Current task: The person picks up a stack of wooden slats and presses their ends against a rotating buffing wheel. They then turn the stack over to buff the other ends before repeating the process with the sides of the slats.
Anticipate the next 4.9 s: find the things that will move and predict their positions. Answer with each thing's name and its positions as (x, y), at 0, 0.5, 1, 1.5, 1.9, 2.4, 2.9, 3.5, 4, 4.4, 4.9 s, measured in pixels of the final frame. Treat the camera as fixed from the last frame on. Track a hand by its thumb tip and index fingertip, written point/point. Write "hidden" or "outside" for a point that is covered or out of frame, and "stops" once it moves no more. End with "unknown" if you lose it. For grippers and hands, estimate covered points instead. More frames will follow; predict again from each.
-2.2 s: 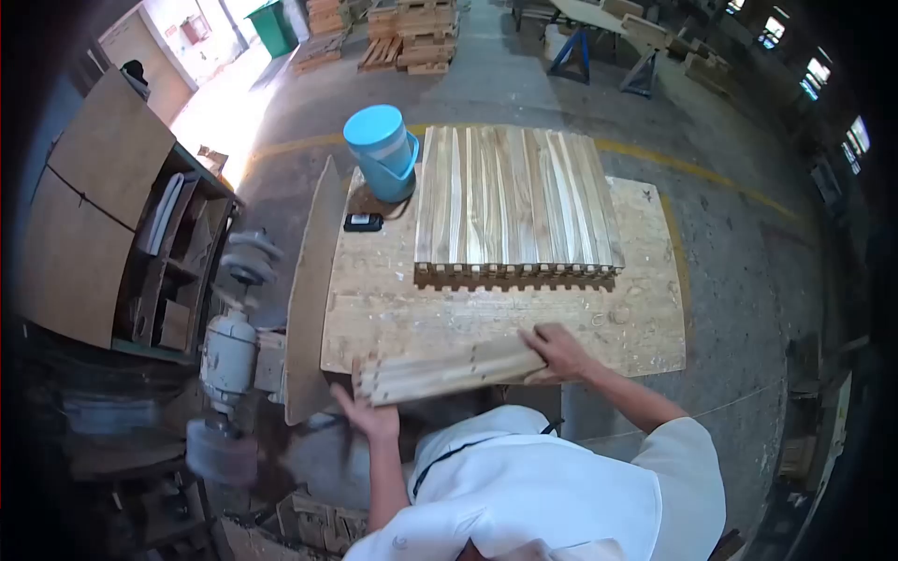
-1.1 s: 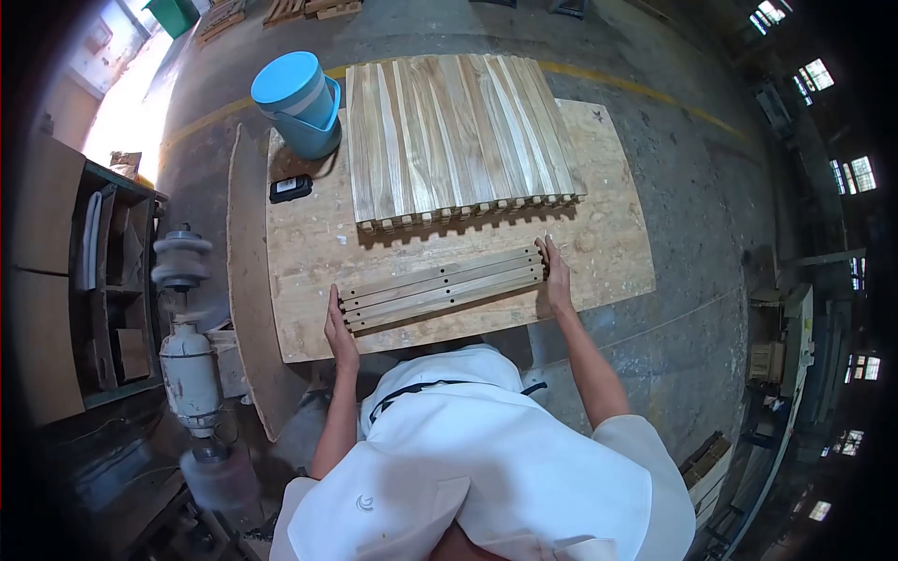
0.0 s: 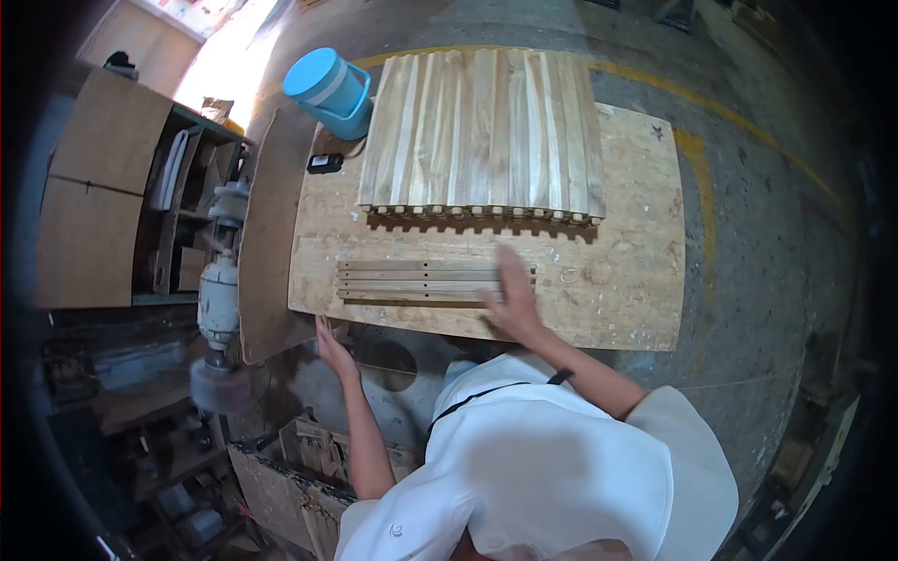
bundle of drilled wooden slats: (425, 280) (431, 280) (425, 283) (428, 280) (418, 282) (427, 282) (629, 150) (610, 138) stops
left hand: (318, 326)/(317, 315) (331, 287)/(334, 278) (329, 287)/(332, 279) (332, 284)/(335, 277) (316, 293)/(317, 284) (406, 397)/(410, 403) (433, 364)/(433, 364) (430, 403)/(431, 406) (440, 400)/(440, 400) (440, 409)/(440, 409) (443, 403)/(443, 402)

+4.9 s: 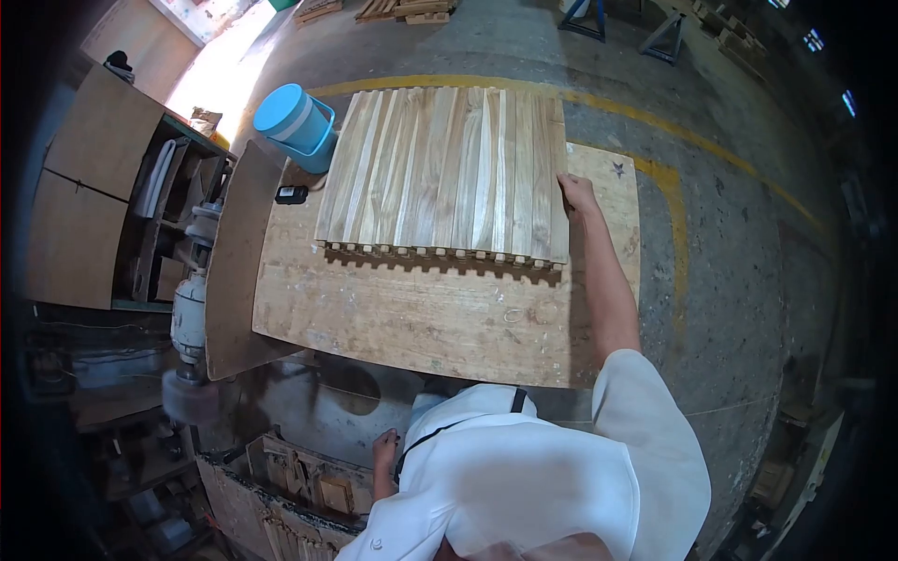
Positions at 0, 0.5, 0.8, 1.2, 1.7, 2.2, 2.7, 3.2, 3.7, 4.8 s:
bundle of drilled wooden slats: (557, 174) (535, 182) hidden hidden hidden hidden hidden hidden hidden hidden
bundle of drilled wooden slats: hidden hidden (279, 541) (279, 541) (279, 541) (279, 541) (269, 536) (256, 514) (256, 510) (245, 496)
left hand: (394, 430)/(395, 429) (402, 442)/(410, 452) (363, 467)/(383, 455) (341, 549)/(345, 535) outside/(342, 560) (261, 544)/(269, 543) (252, 535)/(261, 538) (236, 515)/(243, 528) (237, 512)/(239, 532) (248, 523)/(255, 535)
right hand: (557, 172)/(551, 179) (532, 327)/(528, 342) (395, 374)/(395, 376) (311, 496)/(312, 491) (272, 521)/(270, 515) (263, 510)/(251, 519) (249, 510)/(239, 518) (245, 498)/(241, 491) (237, 496)/(239, 490) (238, 488)/(239, 482)

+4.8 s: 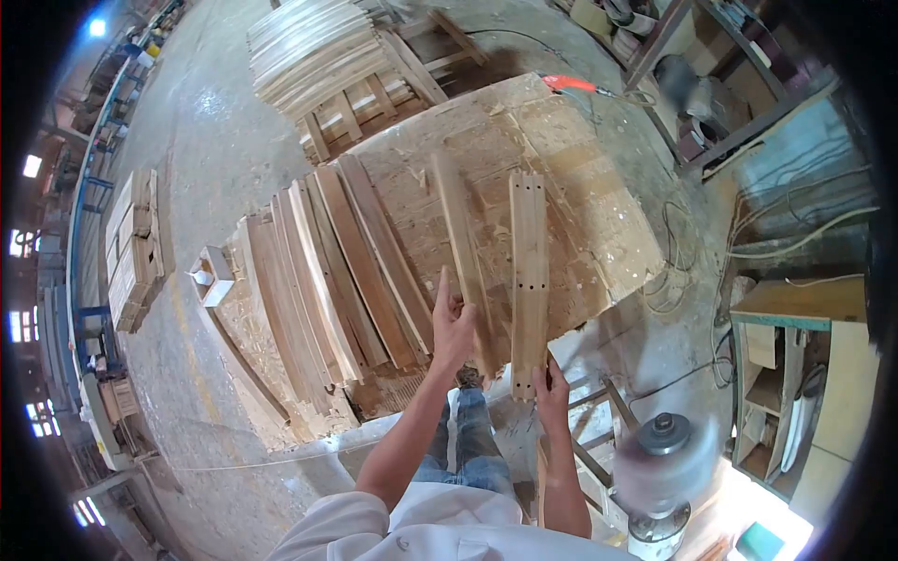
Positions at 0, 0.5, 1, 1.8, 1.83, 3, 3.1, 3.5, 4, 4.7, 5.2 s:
bundle of drilled wooden slats: (528, 285) (524, 285) (520, 284) (513, 278) (514, 277) (603, 519) (610, 513) (652, 491) (649, 500) (627, 505) (609, 516)
left hand: (475, 307)/(446, 267) (515, 323)/(501, 302) (513, 317)/(497, 282) (541, 300)/(516, 250) (544, 300)/(518, 248) (613, 553)/(613, 548) (610, 549)/(617, 521) (643, 538)/(679, 522) (689, 520)/(722, 498) (662, 538)/(695, 516) (667, 531)/(694, 501)
right hand: (536, 368)/(545, 352) (534, 373)/(545, 353) (566, 398)/(539, 381) (544, 395)/(528, 362) (544, 393)/(528, 361) outside/(541, 560) outside/(550, 556) (603, 534)/(598, 516) (612, 549)/(607, 525) (579, 555)/(570, 531) outside/(558, 554)

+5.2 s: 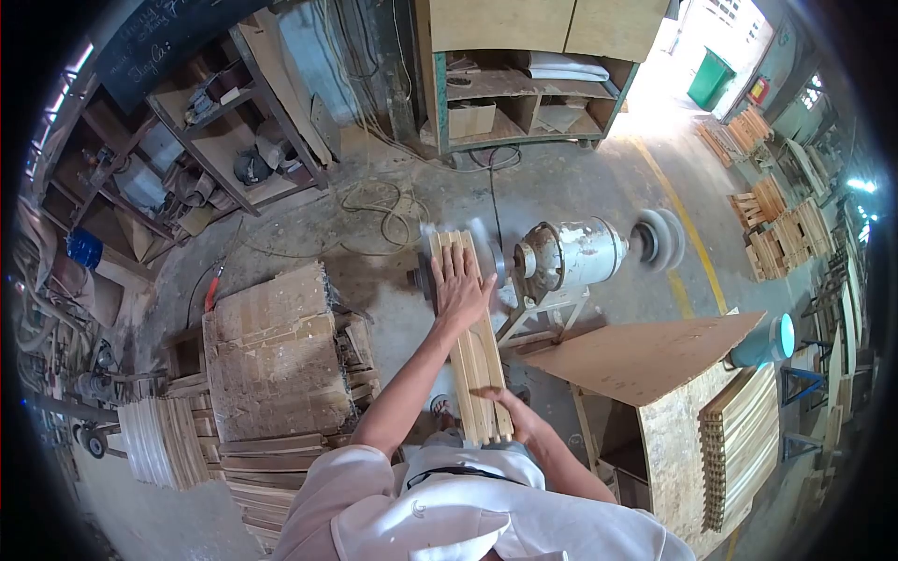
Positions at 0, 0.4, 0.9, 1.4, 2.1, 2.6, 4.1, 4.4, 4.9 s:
bundle of drilled wooden slats: (470, 337) (473, 282) (483, 349) (475, 304) (466, 284) (473, 286) (474, 287) (480, 297) (541, 343)
left hand: (492, 275)/(464, 248) (495, 259)/(467, 233) (499, 276)/(474, 245) (507, 271)/(489, 238) (500, 267)/(471, 236) (506, 258)/(484, 227) (512, 281)/(502, 244) (513, 342)/(521, 303) (537, 381)/(566, 324)
right hand: (485, 392)/(467, 396) (482, 327)/(464, 336) (494, 404)/(474, 401) (496, 353)/(462, 362) (484, 337)/(470, 339) (500, 327)/(470, 339) (502, 326)/(465, 334) (507, 340)/(475, 349) (602, 370)/(556, 377)

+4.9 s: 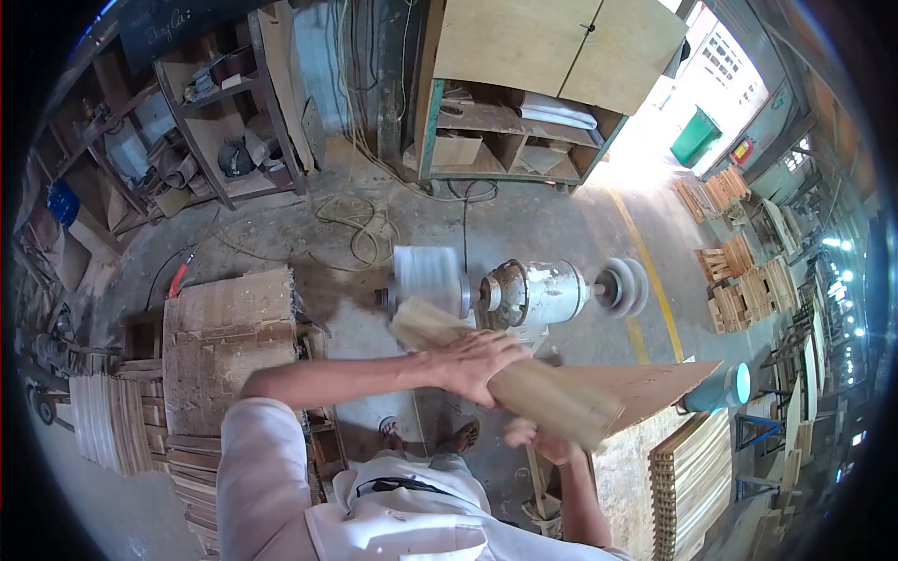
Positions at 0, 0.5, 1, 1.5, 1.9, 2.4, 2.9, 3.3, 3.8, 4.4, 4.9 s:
bundle of drilled wooden slats: (502, 373) (435, 353) (425, 319) (426, 298) (433, 355) (432, 304) (440, 359) (429, 297) (432, 353) (432, 316) (435, 320)
left hand: (495, 409)/(528, 358) (456, 344)/(413, 323) (445, 321)/(438, 288) (450, 289)/(435, 261) (453, 301)/(435, 272) (465, 281)/(454, 248) (475, 303)/(455, 265) (463, 291)/(437, 260) (460, 302)/(434, 272) (464, 275)/(447, 246) (474, 297)/(456, 266)
right hand: (558, 404)/(512, 408) (429, 440)/(429, 426) (430, 373)/(409, 372) (435, 350)/(418, 352) (446, 428)/(432, 417) (450, 352)/(414, 352) (460, 428)/(424, 423) (440, 349)/(424, 349) (446, 418)/(427, 415) (458, 366)/(417, 366) (461, 368)/(420, 369)

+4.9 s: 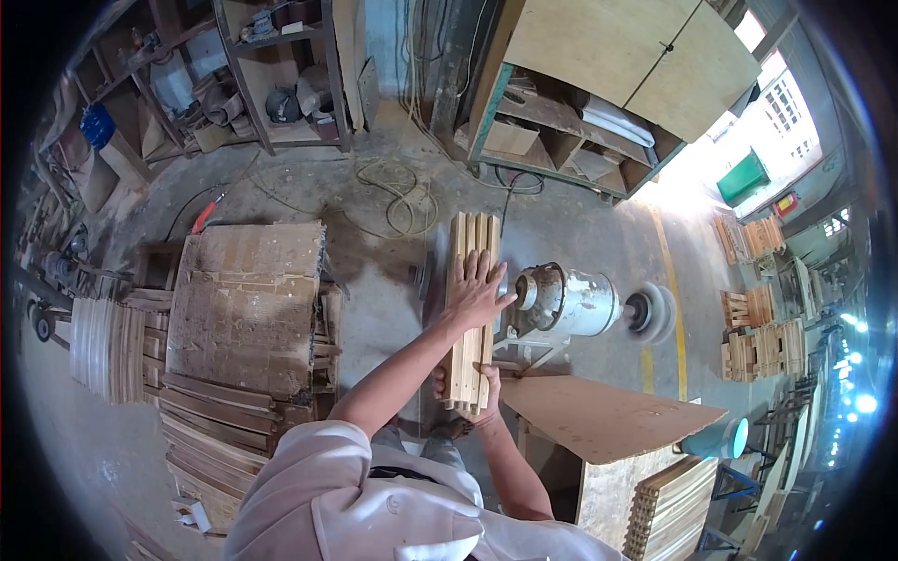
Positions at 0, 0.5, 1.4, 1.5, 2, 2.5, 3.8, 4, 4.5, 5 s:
bundle of drilled wooden slats: (470, 311) (456, 335) (458, 355) (463, 335) (468, 332) (553, 533) (611, 541) (612, 541) (611, 540) (618, 543)
left hand: (513, 296)/(502, 260) (498, 326)/(481, 284) (506, 301)/(493, 264) (508, 286)/(496, 249) (502, 317)/(488, 276) (546, 499)/(541, 475) (636, 475)/(631, 472) (636, 476)/(631, 473) (637, 475)/(631, 472) (633, 471)/(629, 464)
right hand: (487, 366)/(445, 358) (460, 404)/(445, 394) (475, 429)/(429, 411) (474, 399)/(433, 389) (474, 381)/(444, 378) outside/(568, 549) outside outside outside (606, 554)/(627, 544)

